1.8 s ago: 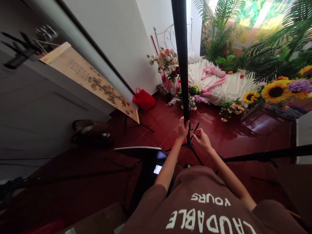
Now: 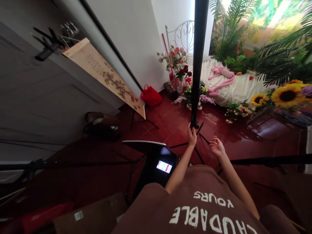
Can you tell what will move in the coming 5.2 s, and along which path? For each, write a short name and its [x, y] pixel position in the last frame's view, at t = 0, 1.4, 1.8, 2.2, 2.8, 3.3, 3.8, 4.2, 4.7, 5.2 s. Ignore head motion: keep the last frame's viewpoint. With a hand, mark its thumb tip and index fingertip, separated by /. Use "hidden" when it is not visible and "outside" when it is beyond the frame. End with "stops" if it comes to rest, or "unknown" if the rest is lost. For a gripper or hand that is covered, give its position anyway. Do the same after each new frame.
black telescopic tripod stand: [271, 161] outside outside outside outside outside outside outside outside [281, 161]
left hand: [193, 127]/[192, 124] [288, 162]/[285, 163] [288, 162]/[284, 162] [289, 163]/[285, 164] [285, 166]/[284, 159] [284, 165]/[284, 160] [285, 165]/[283, 161] [285, 165]/[284, 161] [285, 166]/[284, 161] [212, 152]/[211, 154]
right hand: [214, 138]/[215, 141] [287, 173]/[287, 170] [291, 171]/[287, 175] outside unknown

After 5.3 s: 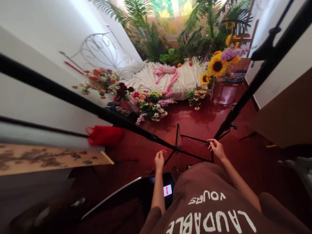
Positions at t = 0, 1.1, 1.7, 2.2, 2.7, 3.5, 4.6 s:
black telescopic tripod stand: [134, 128] [118, 115] [116, 114] [108, 109] [122, 112] [124, 116] [126, 115]
left hand: [162, 149]/[165, 151] [135, 133]/[145, 130] [136, 134]/[145, 132] [137, 133]/[145, 132] [150, 132]/[148, 132] stops
right hand: [210, 142]/[208, 141] [152, 137]/[159, 143] [153, 138]/[160, 138] [100, 127]/[99, 109] [130, 136]/[129, 126] [157, 145]/[153, 142] [152, 140]/[157, 146]

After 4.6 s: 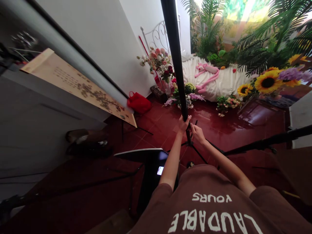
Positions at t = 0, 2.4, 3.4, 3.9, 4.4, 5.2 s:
black telescopic tripod stand: [182, 94] [185, 109] stops
black telescopic tripod stand: [268, 142] outside [309, 123] outside outside [310, 119]
left hand: [191, 116]/[189, 117] [270, 143]/[269, 140] stops
right hand: [190, 124]/[190, 131] [280, 151]/[277, 149] [275, 149]/[277, 151] [272, 137]/[278, 132] unknown

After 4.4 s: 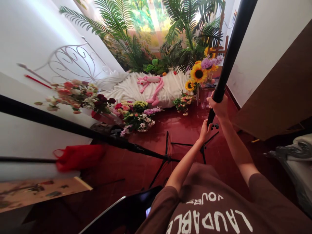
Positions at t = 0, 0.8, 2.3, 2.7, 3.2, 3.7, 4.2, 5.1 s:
black telescopic tripod stand: [116, 142] [116, 142] [116, 142] [116, 142] [116, 142] [97, 130] [96, 128] [88, 130]
black telescopic tripod stand: [220, 90] [220, 92] [207, 122] stops
left hand: [212, 123]/[211, 121] [211, 123]/[211, 121] [186, 140]/[187, 140] [129, 157]/[133, 157] [126, 148]/[133, 143] [127, 147]/[132, 144] [127, 147]/[132, 145] [103, 145]/[114, 141]

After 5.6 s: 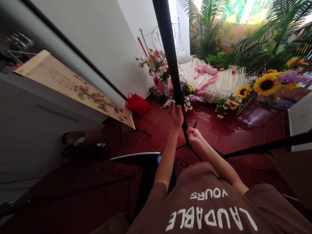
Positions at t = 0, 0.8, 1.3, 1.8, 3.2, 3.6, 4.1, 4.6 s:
black telescopic tripod stand: [178, 94] [188, 117] stops
black telescopic tripod stand: [267, 147] [267, 147] [267, 147] outside [301, 128] [300, 127] [308, 127] [294, 129]
left hand: [178, 105]/[184, 106] [184, 126]/[184, 122] [219, 146]/[218, 143] [272, 149]/[271, 143] [273, 148]/[271, 148] [273, 148]/[271, 148] [273, 149]/[270, 147] [275, 154]/[271, 141]
right hand: [188, 131]/[191, 128] [208, 137]/[205, 135] [244, 150]/[244, 148] [277, 159]/[272, 159] [274, 155]/[276, 157] [288, 150]/[283, 150] [302, 123]/[297, 123] [268, 137]/[269, 140]

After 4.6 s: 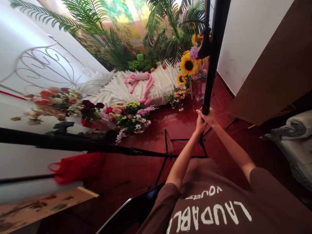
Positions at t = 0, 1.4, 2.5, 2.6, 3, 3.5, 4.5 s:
black telescopic tripod stand: [111, 149] [111, 149] [111, 149] [111, 149] [84, 142] [80, 141] [58, 147]
black telescopic tripod stand: [208, 91] [208, 91] [212, 107] stops
left hand: [210, 116]/[204, 109] [209, 116]/[207, 115] [119, 164]/[123, 159] [117, 158]/[120, 152] [122, 149]/[125, 146] [121, 151]/[124, 147] [122, 151]/[123, 149]
right hand: [197, 109]/[200, 110] [213, 113]/[212, 111] [197, 140]/[196, 140] [190, 140]/[189, 140] [160, 145]/[161, 148] [132, 153]/[132, 156] [38, 164]/[19, 136]

